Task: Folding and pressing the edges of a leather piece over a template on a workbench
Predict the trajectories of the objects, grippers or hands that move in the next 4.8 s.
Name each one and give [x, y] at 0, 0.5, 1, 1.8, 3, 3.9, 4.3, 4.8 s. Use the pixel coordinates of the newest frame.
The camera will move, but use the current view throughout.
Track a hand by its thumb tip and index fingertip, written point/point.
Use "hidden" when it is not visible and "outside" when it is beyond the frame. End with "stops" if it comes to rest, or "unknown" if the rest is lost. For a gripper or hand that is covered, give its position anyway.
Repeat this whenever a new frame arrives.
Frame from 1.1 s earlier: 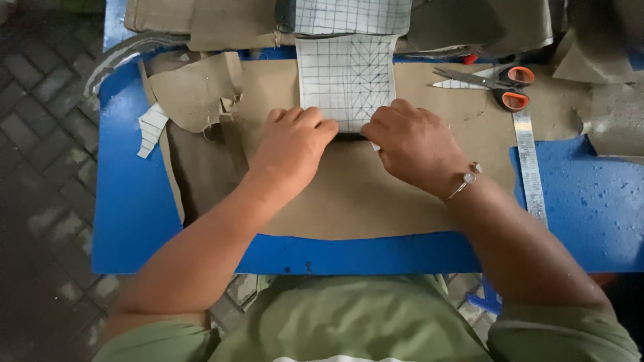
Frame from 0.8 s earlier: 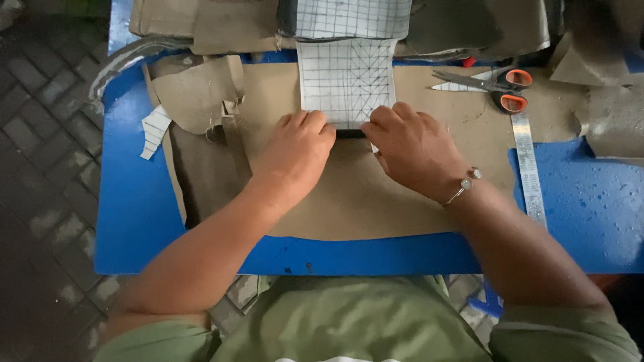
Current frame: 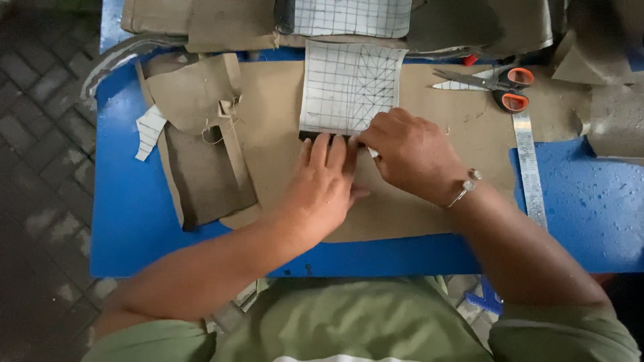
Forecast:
small white glue tube: [372, 152] [381, 129] [322, 104] [327, 107] hidden hidden hidden hidden
left hand: [357, 193]/[349, 150] [356, 198]/[356, 141] [359, 202]/[355, 146] [370, 198]/[356, 159] [339, 150]/[340, 151] [331, 140]/[332, 145] [327, 140]/[330, 143] [324, 130]/[333, 132]
right hand: [379, 149]/[370, 146] [374, 130]/[373, 126] [308, 92]/[303, 97] [321, 122]/[323, 114] [380, 143]/[385, 146] [383, 142]/[385, 141] [386, 137]/[388, 141] [379, 133]/[381, 131]

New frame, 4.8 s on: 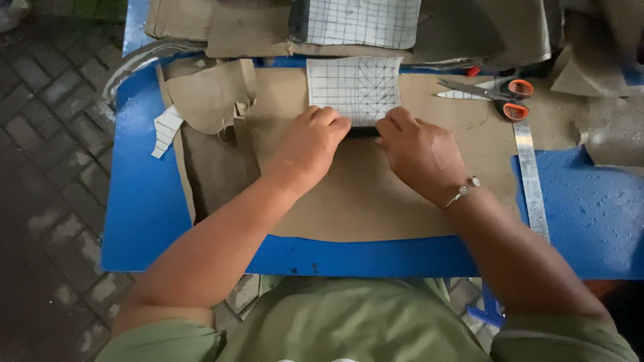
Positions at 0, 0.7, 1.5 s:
left hand: [333, 133]/[341, 135] [371, 193]/[371, 143] [381, 189]/[381, 141]
right hand: [386, 137]/[389, 135] [390, 139]/[391, 144] [363, 90]/[368, 98]

